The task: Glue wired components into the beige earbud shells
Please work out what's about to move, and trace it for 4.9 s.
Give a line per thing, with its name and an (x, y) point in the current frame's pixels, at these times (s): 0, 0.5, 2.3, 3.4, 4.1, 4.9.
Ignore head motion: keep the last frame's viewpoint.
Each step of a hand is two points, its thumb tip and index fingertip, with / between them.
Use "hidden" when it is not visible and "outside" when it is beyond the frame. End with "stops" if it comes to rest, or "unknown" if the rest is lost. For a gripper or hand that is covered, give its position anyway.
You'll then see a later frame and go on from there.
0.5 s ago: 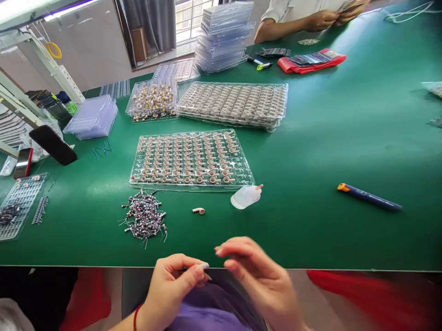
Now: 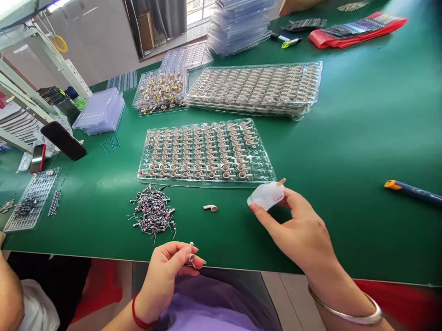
beige earbud shell with wire: (191, 256) (187, 251) (166, 247) (187, 248) (184, 254) (188, 255)
translucent glue bottle: (266, 196) (260, 226) (267, 238) (244, 270) (240, 273) (237, 271)
left hand: (192, 246)/(196, 252) (187, 243)/(192, 251) (168, 247)/(169, 248) (184, 254)/(189, 250) (187, 253)/(185, 259) (192, 255)/(187, 261)
right hand: (254, 203)/(265, 191) (259, 236)/(253, 216) (264, 243)/(250, 225) (237, 275)/(234, 258) (235, 282)/(231, 260) (234, 276)/(231, 260)

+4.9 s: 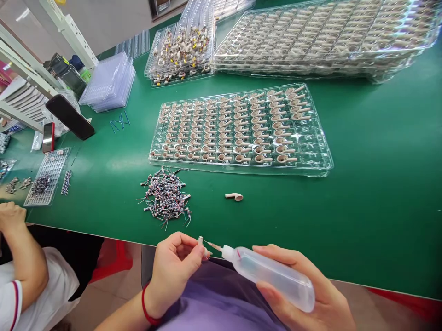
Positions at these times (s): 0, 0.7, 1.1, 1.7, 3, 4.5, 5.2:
beige earbud shell with wire: (202, 245) (202, 245) (203, 246) (203, 245) (228, 273) (230, 277) (225, 273)
translucent glue bottle: (271, 276) (270, 274) (270, 273) (270, 274) (336, 222) stops
left hand: (207, 245)/(199, 250) (206, 245)/(201, 252) (205, 246)/(202, 253) (205, 247)/(202, 252) (234, 273)/(232, 279) (230, 265)/(239, 282) (227, 267)/(230, 277)

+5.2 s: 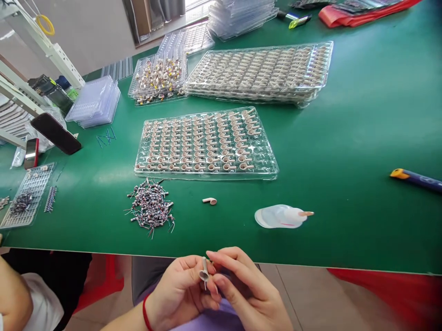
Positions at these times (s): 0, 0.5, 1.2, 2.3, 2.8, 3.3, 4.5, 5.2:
beige earbud shell with wire: (204, 271) (205, 270) (210, 269) (133, 157) (132, 156) (131, 155) (124, 173) (139, 165)
left hand: (206, 265)/(210, 275) (205, 262)/(211, 272) (207, 275)/(204, 271) (137, 158)/(137, 158) (131, 152)/(132, 155) (126, 151)/(128, 153) (125, 174)/(122, 178) (138, 165)/(138, 167)
right hand: (220, 275)/(209, 258) (224, 277)/(220, 263) (224, 274)/(224, 263) (210, 213)/(207, 201) stops

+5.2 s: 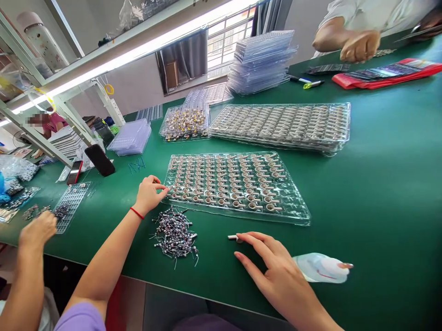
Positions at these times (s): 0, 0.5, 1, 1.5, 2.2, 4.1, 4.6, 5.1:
translucent glue bottle: (320, 268) (320, 268) (320, 268) (320, 268) (320, 268) (320, 268) (358, 264) (422, 257)
left hand: (168, 190)/(167, 191) (166, 195)/(164, 196) (165, 193)/(163, 197) (166, 193)/(165, 196) (163, 206)/(165, 208) (163, 193)/(164, 190) (161, 193)/(164, 191) (167, 190)/(165, 191)

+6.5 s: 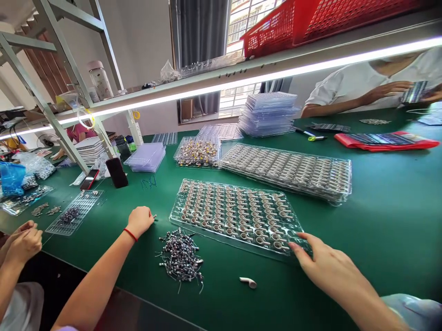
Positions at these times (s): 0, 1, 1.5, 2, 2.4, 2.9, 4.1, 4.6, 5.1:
clear plastic earbud tray: (235, 215) (236, 213) (252, 209) (263, 209) (262, 214) (263, 214) (263, 215) (268, 217) (270, 218)
batch of beige earbud shells: (233, 213) (238, 211) (257, 209) (268, 209) (259, 221) stops
left hand: (156, 215)/(153, 215) (170, 186)/(171, 189) (176, 160)/(179, 169) (189, 137)/(188, 156) (204, 147)/(202, 156) (214, 157)/(212, 158) (203, 159)/(206, 161) (205, 163)/(207, 164) (206, 164)/(207, 166)
right hand: (292, 240)/(297, 235) (311, 257)/(314, 239) (388, 273)/(362, 252) (423, 227)/(408, 230) (386, 196)/(387, 200) (351, 192)/(354, 199) (330, 180)/(330, 188) (327, 180)/(331, 188) (332, 176)/(334, 183)

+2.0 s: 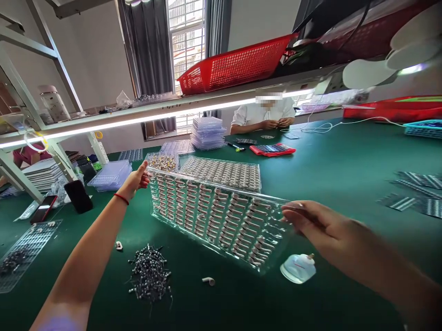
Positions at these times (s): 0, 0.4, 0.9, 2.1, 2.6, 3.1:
clear plastic earbud tray: (211, 216) (214, 219) (217, 220) (216, 221) (219, 221) (221, 222)
batch of beige earbud shells: (211, 216) (211, 227) stops
left hand: (148, 161)/(149, 177) (163, 167)/(163, 175) (174, 174)/(173, 175) (164, 178)/(167, 179) (167, 181)/(169, 181) (167, 182)/(169, 183)
right hand: (283, 213)/(283, 216) (273, 194)/(276, 197) (261, 193)/(264, 197) (249, 186)/(250, 192) (247, 186)/(250, 192) (249, 183)/(251, 187)

